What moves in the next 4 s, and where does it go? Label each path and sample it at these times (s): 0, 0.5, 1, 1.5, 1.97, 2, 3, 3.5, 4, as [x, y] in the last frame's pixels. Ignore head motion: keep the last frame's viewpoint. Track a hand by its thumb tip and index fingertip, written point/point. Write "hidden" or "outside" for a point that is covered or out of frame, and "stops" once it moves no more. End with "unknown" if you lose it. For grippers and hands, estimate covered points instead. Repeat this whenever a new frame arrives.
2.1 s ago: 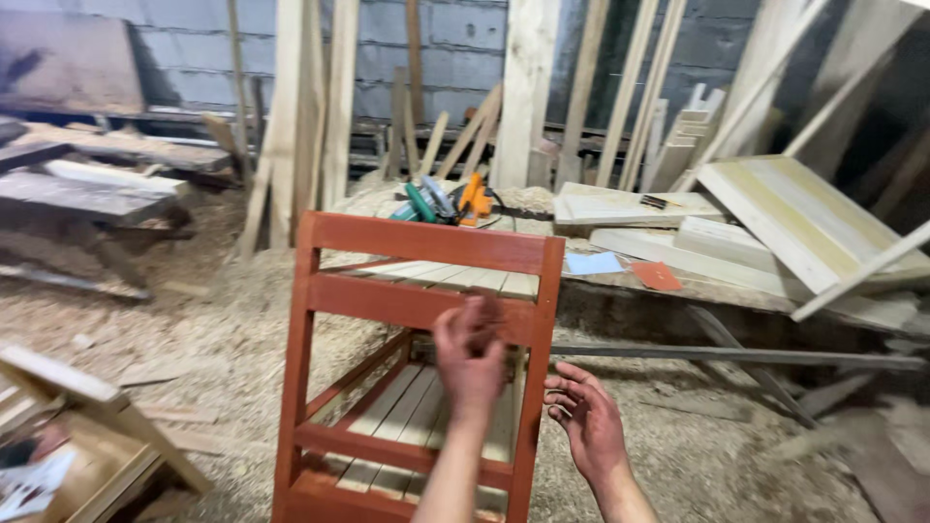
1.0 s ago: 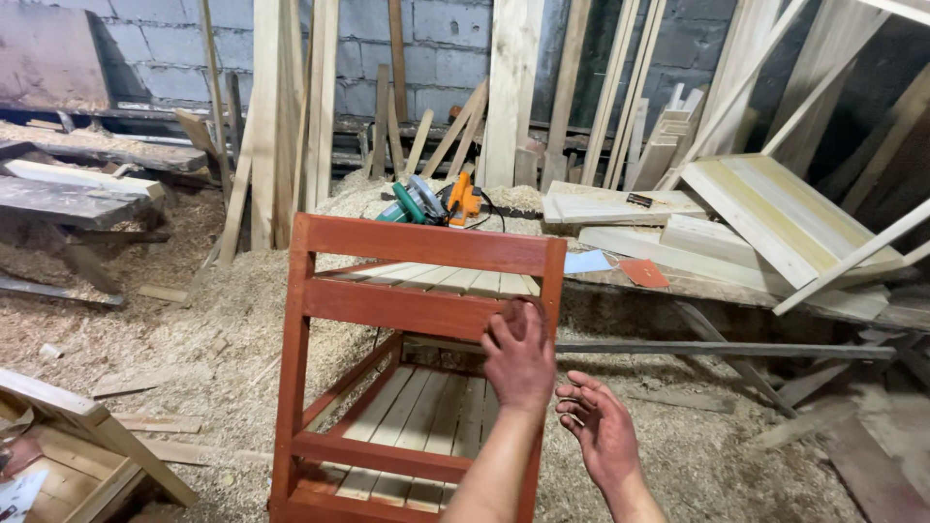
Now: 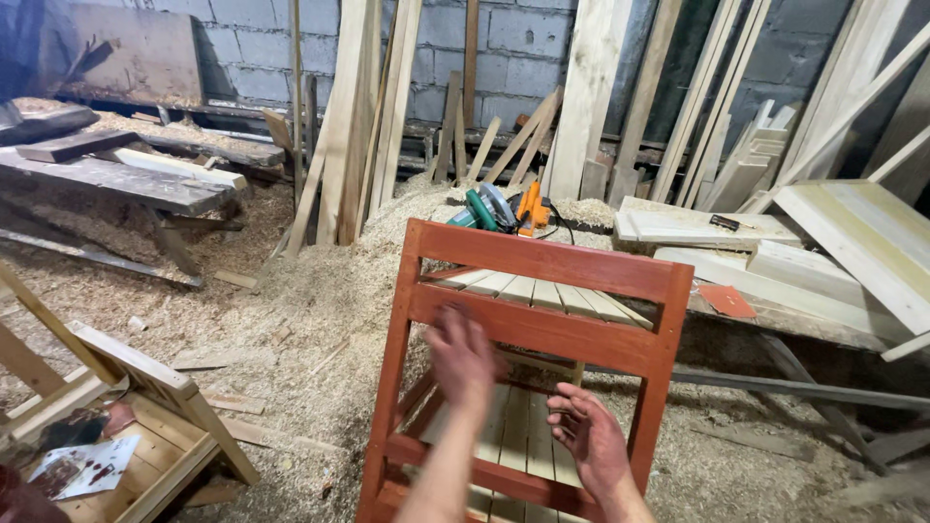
reddish-brown stained rag: [462, 328] [370, 322] [393, 334] [396, 166] [400, 323] [398, 336] [338, 389] [420, 411] [413, 403]
partly red-painted wooden shelf rack: [526, 407] [526, 407] [526, 407] [526, 407] [526, 407] [526, 407] [526, 407] [507, 446] [502, 450]
left hand: [477, 320]/[448, 305] [373, 327]/[357, 305] [399, 325]/[393, 301] [400, 179]/[402, 152] [398, 333]/[405, 296] [394, 349]/[402, 312] [338, 387]/[341, 353] [425, 386]/[423, 356] [403, 369]/[402, 352]
right hand: [580, 402]/[563, 388] [534, 388]/[524, 374] [492, 365]/[487, 344] [509, 383]/[505, 361] [489, 387]/[484, 367] [486, 389]/[481, 369] [561, 383]/[561, 393] [631, 378]/[615, 352] [620, 379]/[606, 368]

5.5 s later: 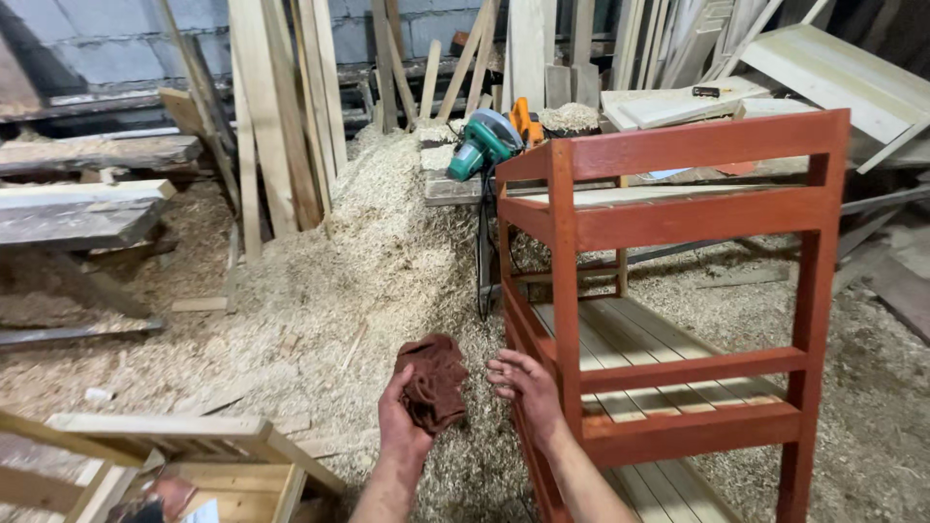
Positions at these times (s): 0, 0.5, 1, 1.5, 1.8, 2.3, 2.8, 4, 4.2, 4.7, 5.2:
reddish-brown stained rag: [433, 382] [454, 306] [449, 282] [471, 238] [458, 236] [481, 227] [502, 205] stops
left hand: [411, 367]/[419, 353] [427, 292]/[442, 286] [451, 272]/[448, 253] [470, 228]/[473, 217] [441, 220]/[464, 223] [485, 240]/[484, 217] [505, 221]/[517, 210] [509, 213]/[511, 207] [511, 218]/[513, 209] [500, 215]/[495, 216] [507, 209]/[492, 206]
right hand: [508, 365]/[501, 351] [485, 302]/[484, 287] [498, 297]/[493, 293] [491, 272]/[492, 271] [474, 266]/[499, 259] [472, 254]/[486, 241] [483, 270]/[485, 269] [494, 280]/[491, 277] [496, 294]/[497, 287] stops

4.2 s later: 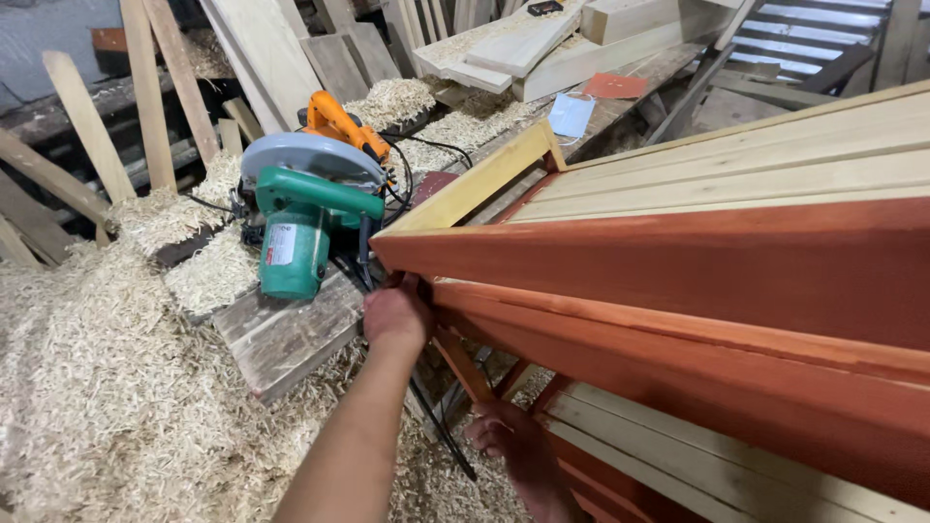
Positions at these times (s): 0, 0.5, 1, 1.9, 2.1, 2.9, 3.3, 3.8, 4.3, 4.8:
reddish-brown stained rag: [413, 289] [395, 288] [396, 288] [436, 341] [475, 387] [426, 340] [465, 377] [452, 357] [421, 333] [470, 396]
left hand: [429, 291]/[420, 275] [403, 295]/[390, 298] [410, 279]/[377, 286] [453, 351]/[445, 319] [484, 391]/[482, 376] [435, 357]/[437, 320] [460, 405]/[473, 364] [464, 369]/[456, 337] [433, 343]/[415, 325] [490, 431]/[492, 395]
right hand: [491, 428]/[478, 411] [502, 417]/[486, 413] [493, 426]/[477, 420] [526, 471]/[507, 464] [528, 483]/[514, 476] [519, 480]/[508, 477] [526, 484]/[513, 479] [530, 477]/[510, 480] [548, 480]/[528, 485] [549, 502]/[532, 506]

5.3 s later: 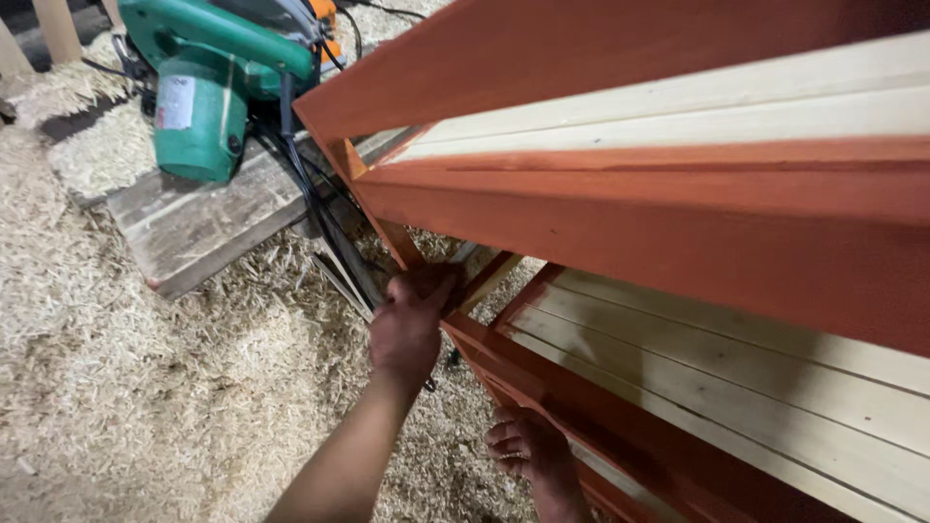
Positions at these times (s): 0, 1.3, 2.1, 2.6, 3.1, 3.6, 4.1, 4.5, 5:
reddish-brown stained rag: [433, 285] [468, 344] [489, 341] [462, 332] [474, 343] [687, 432] outside [862, 494] [479, 491]
left hand: [423, 319]/[450, 289] [473, 341]/[476, 306] [487, 366]/[496, 331] [467, 347]/[473, 318] [491, 367]/[486, 326] [726, 484]/[716, 412] outside/[909, 514] outside/[809, 501] [495, 521]/[455, 457]
right hand: [520, 417]/[500, 418] [560, 471]/[540, 480] outside/[740, 482] outside/[690, 485] [721, 476]/[710, 461] [702, 455]/[697, 448] outside outside outside/[723, 508]

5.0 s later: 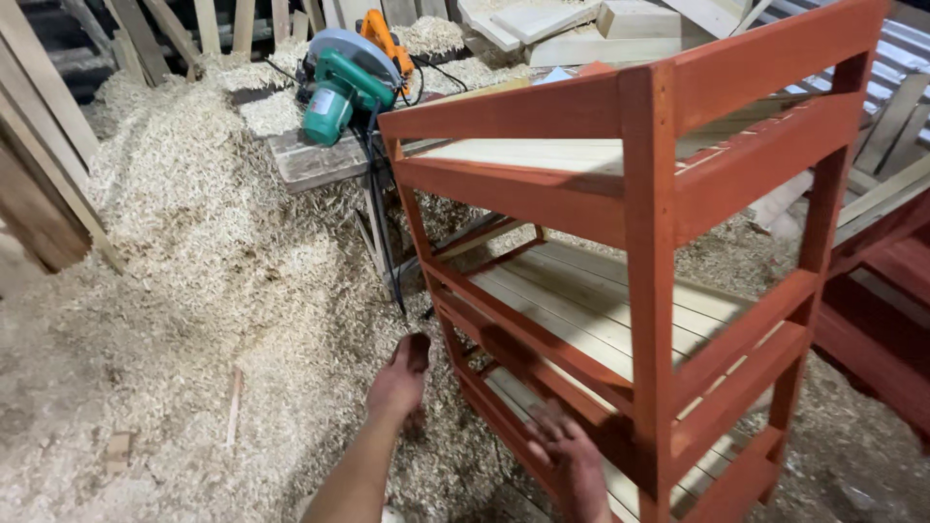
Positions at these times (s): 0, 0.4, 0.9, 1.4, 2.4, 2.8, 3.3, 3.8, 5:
reddish-brown stained rag: [416, 354] [409, 364] [425, 304] [437, 292] [427, 344] [448, 344] [445, 364] [454, 356] [421, 298]
left hand: [419, 369]/[408, 335] [405, 373]/[411, 348] [429, 317]/[420, 299] [448, 295]/[427, 294] [414, 365]/[423, 345] [445, 349]/[450, 330] [439, 374]/[456, 362] [458, 368]/[452, 355] [427, 302]/[409, 296]
right hand: [548, 441]/[548, 403] [459, 429]/[452, 410] [438, 372]/[440, 351] [440, 401]/[440, 391] [451, 431]/[449, 417] [469, 440]/[465, 433] [467, 453]/[465, 447] [480, 468]/[480, 458] [461, 442]/[459, 432]

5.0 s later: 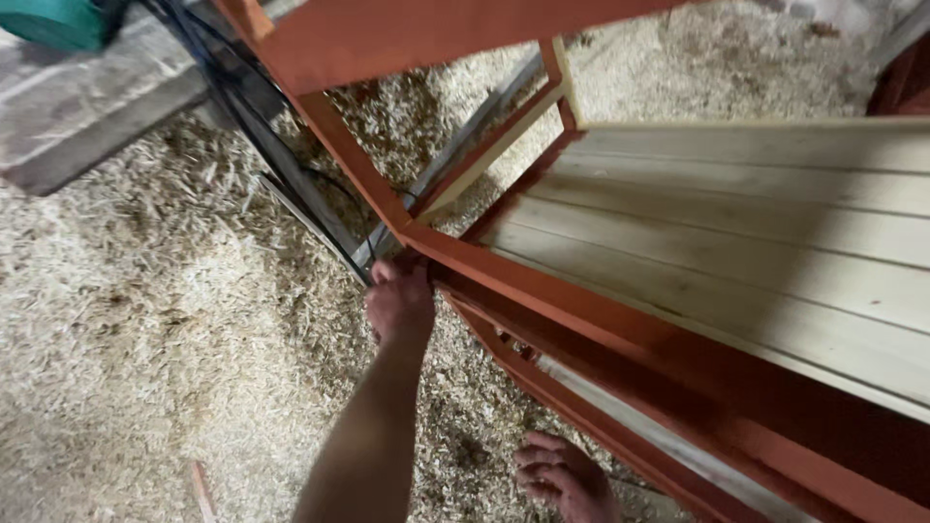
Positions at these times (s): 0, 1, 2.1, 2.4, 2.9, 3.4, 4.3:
reddish-brown stained rag: [411, 267] [382, 300] [346, 160] [399, 247] [250, 81] [271, 79] [435, 122]
left hand: [422, 270]/[393, 269] [378, 323]/[394, 289] [359, 172]/[362, 127] [410, 273]/[408, 232] [276, 123]/[261, 94] [273, 54]/[219, 75] [449, 149]/[452, 46]
right hand: [544, 462]/[532, 440] [512, 455]/[497, 439] [465, 362]/[452, 345] [480, 347]/[466, 340] [446, 281]/[435, 266] [487, 293]/[492, 277] [776, 353]/[741, 263]

